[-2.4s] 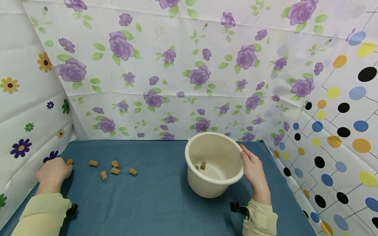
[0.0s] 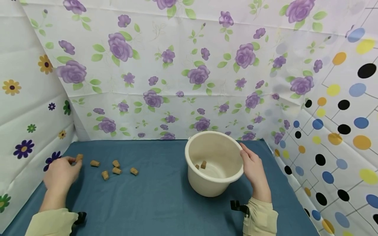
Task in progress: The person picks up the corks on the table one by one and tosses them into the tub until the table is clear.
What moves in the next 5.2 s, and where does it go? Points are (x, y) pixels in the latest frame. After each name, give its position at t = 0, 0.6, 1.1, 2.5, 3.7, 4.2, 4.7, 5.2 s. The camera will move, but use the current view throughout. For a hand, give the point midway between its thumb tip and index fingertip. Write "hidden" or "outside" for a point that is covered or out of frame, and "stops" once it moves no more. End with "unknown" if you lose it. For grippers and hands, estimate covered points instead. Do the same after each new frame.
brown cork: (79, 157) (97, 147) (123, 140) (174, 143) (183, 147) (189, 149) (190, 148) (199, 150)
left hand: (78, 161) (96, 149) (123, 142) (172, 146) (180, 150) (186, 151) (187, 150) (196, 152)

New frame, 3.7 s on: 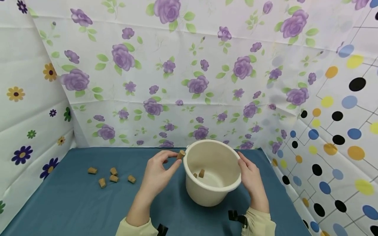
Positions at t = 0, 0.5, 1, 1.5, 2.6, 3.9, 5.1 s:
brown cork: (181, 154) (188, 156) (188, 155) (197, 158) (214, 164) (215, 182) hidden
left hand: (179, 157) (185, 158) (186, 157) (195, 159) (210, 165) (206, 164) (203, 161)

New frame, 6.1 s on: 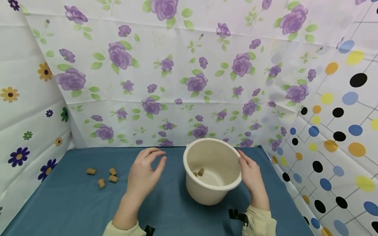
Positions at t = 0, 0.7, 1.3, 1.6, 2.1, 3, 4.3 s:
left hand: (165, 156) (116, 161) (104, 159) (106, 161) (122, 167) (133, 173) (133, 182)

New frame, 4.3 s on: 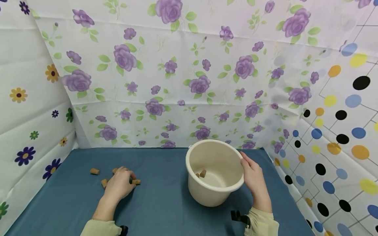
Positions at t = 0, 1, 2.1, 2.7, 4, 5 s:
brown cork: (136, 182) (136, 182) (136, 181) (137, 181) (138, 173) (140, 169)
left hand: (135, 182) (135, 183) (135, 182) (135, 182) (137, 175) (140, 171)

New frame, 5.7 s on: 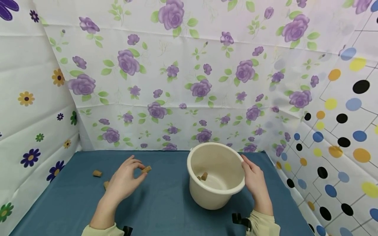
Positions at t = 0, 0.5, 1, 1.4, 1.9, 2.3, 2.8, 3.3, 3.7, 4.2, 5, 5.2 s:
brown cork: (146, 169) (150, 168) (159, 167) (169, 165) (178, 164) (182, 165) (186, 165) (189, 166) (189, 166) (190, 166) (192, 165) (193, 165)
left hand: (145, 171) (149, 170) (157, 169) (168, 168) (176, 167) (180, 167) (186, 167) (188, 167) (189, 167) (189, 167) (191, 166) (192, 166)

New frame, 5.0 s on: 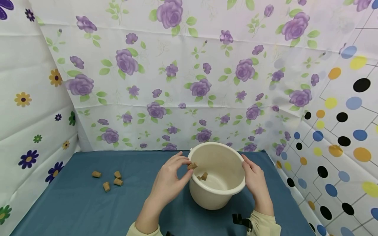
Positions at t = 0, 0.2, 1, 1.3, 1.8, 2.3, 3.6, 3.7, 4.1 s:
brown cork: (192, 166) (193, 166) (198, 167) (200, 166) (205, 168) (210, 169) (213, 171) (213, 174) hidden
left hand: (191, 166) (192, 166) (198, 167) (199, 167) (204, 168) (208, 170) stops

